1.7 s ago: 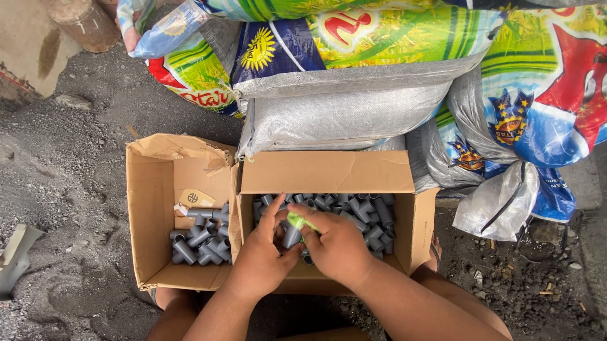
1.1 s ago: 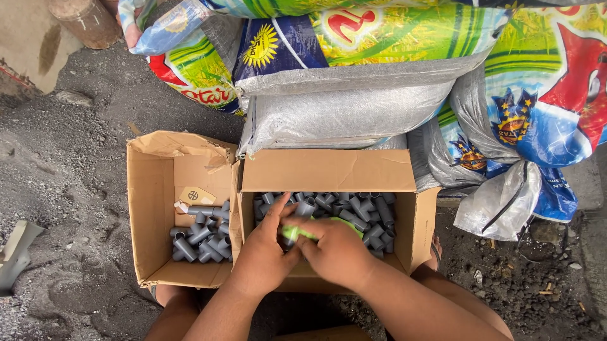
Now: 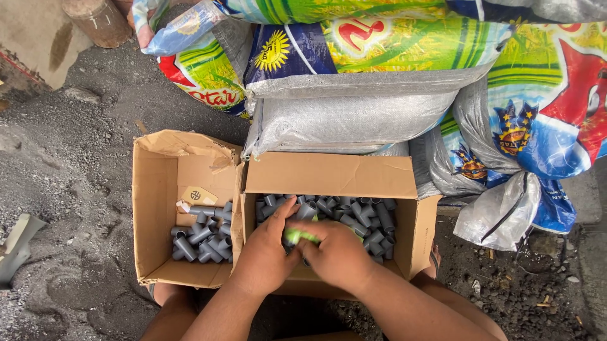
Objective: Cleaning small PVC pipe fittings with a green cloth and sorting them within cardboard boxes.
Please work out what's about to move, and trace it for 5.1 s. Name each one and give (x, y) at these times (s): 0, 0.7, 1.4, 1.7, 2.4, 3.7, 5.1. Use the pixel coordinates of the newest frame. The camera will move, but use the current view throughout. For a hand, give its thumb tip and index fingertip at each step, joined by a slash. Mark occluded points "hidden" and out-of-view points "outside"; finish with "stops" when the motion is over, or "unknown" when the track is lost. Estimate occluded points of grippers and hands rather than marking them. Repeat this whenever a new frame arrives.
gray PVC tee fitting: (301, 218) (295, 226) (287, 214) (291, 215) (290, 220) (294, 222) (281, 210)
green cloth: (303, 236) (317, 230) (303, 232) (300, 236) (308, 242) (316, 242) (314, 232)
left hand: (298, 248)/(292, 197) (298, 243)/(293, 199) (278, 230)/(282, 199) (275, 219)/(288, 202) (269, 212)/(287, 210) (292, 225)/(295, 205) (274, 214)/(268, 205)
right hand: (300, 241)/(286, 223) (319, 217)/(311, 196) (311, 231)/(298, 211) (309, 241)/(291, 227) (315, 237)/(308, 219) (315, 235)/(309, 223) (320, 221)/(326, 214)

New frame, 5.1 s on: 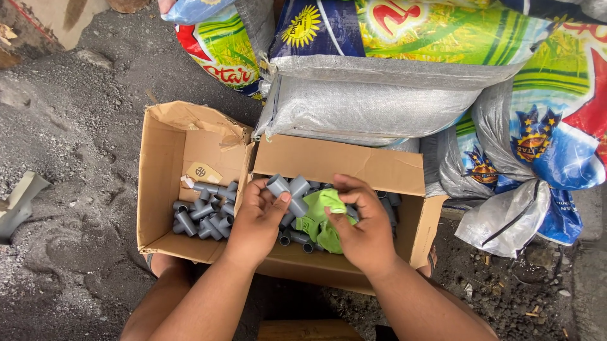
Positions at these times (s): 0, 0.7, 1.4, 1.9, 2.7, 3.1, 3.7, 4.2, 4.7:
gray PVC tee fitting: (289, 193) (295, 198) (300, 203) (302, 200) (298, 209) (298, 204) (303, 214) (301, 216) (298, 207)
green cloth: (322, 217) (320, 219) (326, 220) (334, 220) (326, 215) (323, 218) (331, 216) (329, 215) (323, 221)
left hand: (283, 196)/(277, 187) (290, 208)/(283, 186) (295, 211)/(289, 190) (301, 214)/(285, 201) (306, 217)/(304, 198) (304, 210)/(302, 194) (310, 221)/(310, 206) (310, 224)/(312, 207) (302, 215)/(300, 198)
right hand: (330, 207)/(336, 200) (317, 215)/(316, 202) (328, 214)/(327, 200) (342, 205)/(350, 206) (325, 213)/(327, 199) (327, 214)/(322, 202) (330, 207)/(327, 196) (324, 207)/(322, 198) (324, 202)/(318, 204)

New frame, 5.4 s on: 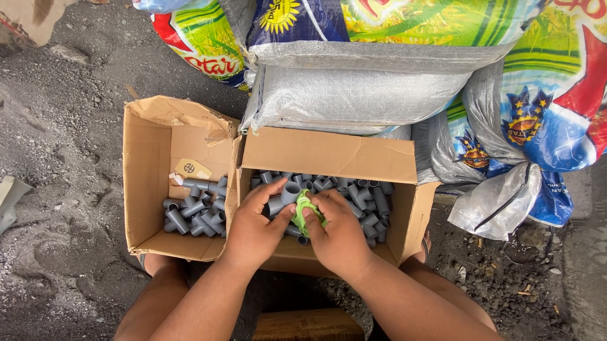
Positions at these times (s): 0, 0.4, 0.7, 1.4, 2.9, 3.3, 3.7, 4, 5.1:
gray PVC tee fitting: (285, 198) (290, 205) (284, 196) (276, 197) (303, 291) (322, 315) (279, 236) (269, 224) (278, 180)
green cloth: (306, 211) (318, 211) (310, 209) (305, 210) (337, 275) (336, 268) (308, 230) (297, 221) (311, 225)
left hand: (292, 206)/(286, 180) (302, 214)/(296, 186) (288, 200)/(286, 178) (287, 206)/(281, 179) (313, 272)/(312, 269) (322, 266)/(329, 276) (278, 200)/(276, 200) (274, 193)/(276, 201) (281, 192)/(263, 165)
right hand: (309, 207)/(304, 199) (316, 201)/(314, 191) (303, 212)/(306, 193) (305, 206)/(309, 191) (375, 256)/(364, 255) (345, 270)/(343, 233) (313, 223)/(319, 218) (304, 233)/(291, 197) (297, 197)/(296, 186)

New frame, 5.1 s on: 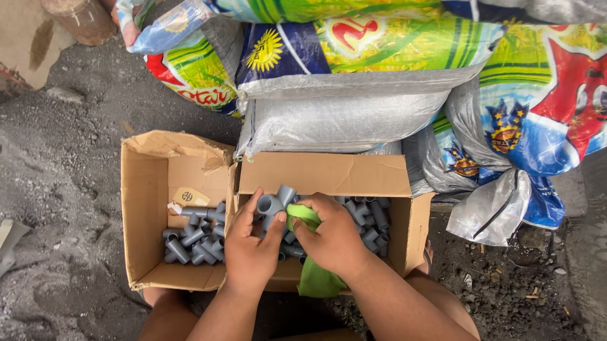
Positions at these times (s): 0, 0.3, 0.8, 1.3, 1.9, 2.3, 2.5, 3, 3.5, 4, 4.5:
gray PVC tee fitting: (276, 204) (279, 205) (271, 216) (270, 211) (265, 215) (265, 217) (264, 219) (266, 217) stops
green cloth: (311, 246) (308, 242) (303, 251) (289, 251) (283, 238) (283, 248) (283, 247) (271, 251) (282, 247) (297, 247) (287, 250)
left hand: (280, 216)/(261, 190) (279, 219)/(260, 189) (269, 218)/(267, 194) (260, 219)/(264, 201) (254, 216)/(258, 203) (256, 217)/(261, 204) (255, 218)/(258, 204) (255, 219)/(259, 205) (260, 213)/(265, 198) stops
right hand: (296, 219)/(294, 209) (300, 210)/(295, 199) (290, 222)/(288, 210) (283, 227)/(280, 212) (275, 235)/(274, 212) (278, 233)/(273, 213) (279, 234)/(276, 212) (269, 245)/(263, 226) (277, 237)/(272, 216) (295, 217)/(291, 199) (286, 231)/(279, 211)

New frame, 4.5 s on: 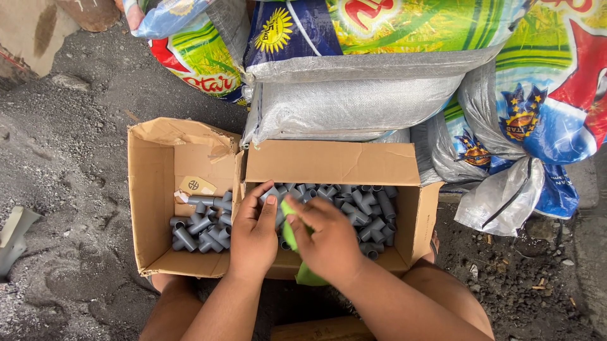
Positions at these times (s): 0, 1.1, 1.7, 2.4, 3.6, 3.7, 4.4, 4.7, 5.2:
green cloth: (295, 237) (301, 234) (292, 234) (290, 236) (299, 238) (303, 236) (305, 240) (308, 239) (303, 239)
left hand: (267, 199)/(271, 182) (275, 200)/(277, 185) (268, 200)/(272, 185) (268, 199)/(275, 186) (270, 200)/(278, 189) (275, 201)/(277, 189) (289, 208)/(279, 190) (305, 224)/(286, 190) (294, 223)/(278, 188)
right hand: (294, 218)/(287, 199) (295, 210)/(295, 191) (287, 220)/(283, 200) (284, 226)/(278, 205) (292, 218)/(289, 199) (296, 212)/(296, 192) (293, 213)/(294, 191) (297, 214)/(297, 206) (302, 211)/(305, 195)

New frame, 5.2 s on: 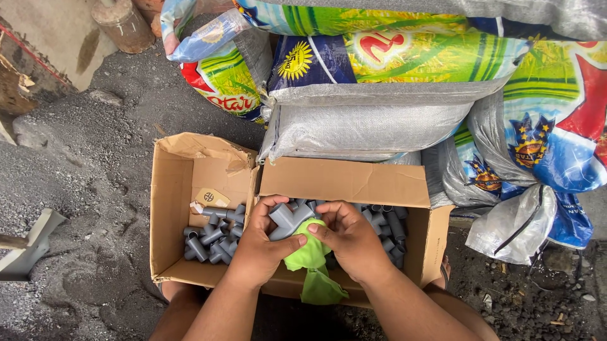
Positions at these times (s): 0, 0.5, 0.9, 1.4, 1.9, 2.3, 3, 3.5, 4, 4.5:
gray PVC tee fitting: (289, 221) (273, 212) (293, 221) (292, 223) (293, 217) (294, 218) (296, 215) (301, 205) (299, 212) (290, 213)
left hand: (304, 238)/(289, 203) (286, 220)/(266, 195) (293, 220)/(292, 208) (283, 214)/(290, 205) (279, 214)/(287, 204) (280, 214)/(293, 205) (298, 219)/(298, 197) (295, 228)/(279, 190) (298, 232)/(286, 195) (290, 227)/(281, 203)
right hand: (311, 226)/(315, 211) (319, 216)/(324, 224) (301, 233)/(313, 231) (303, 236)/(304, 227) (298, 244)/(295, 230) (299, 247)/(294, 232) (311, 227)/(310, 210) (314, 229)/(304, 212) (324, 217)/(319, 197) (298, 248)/(303, 204)

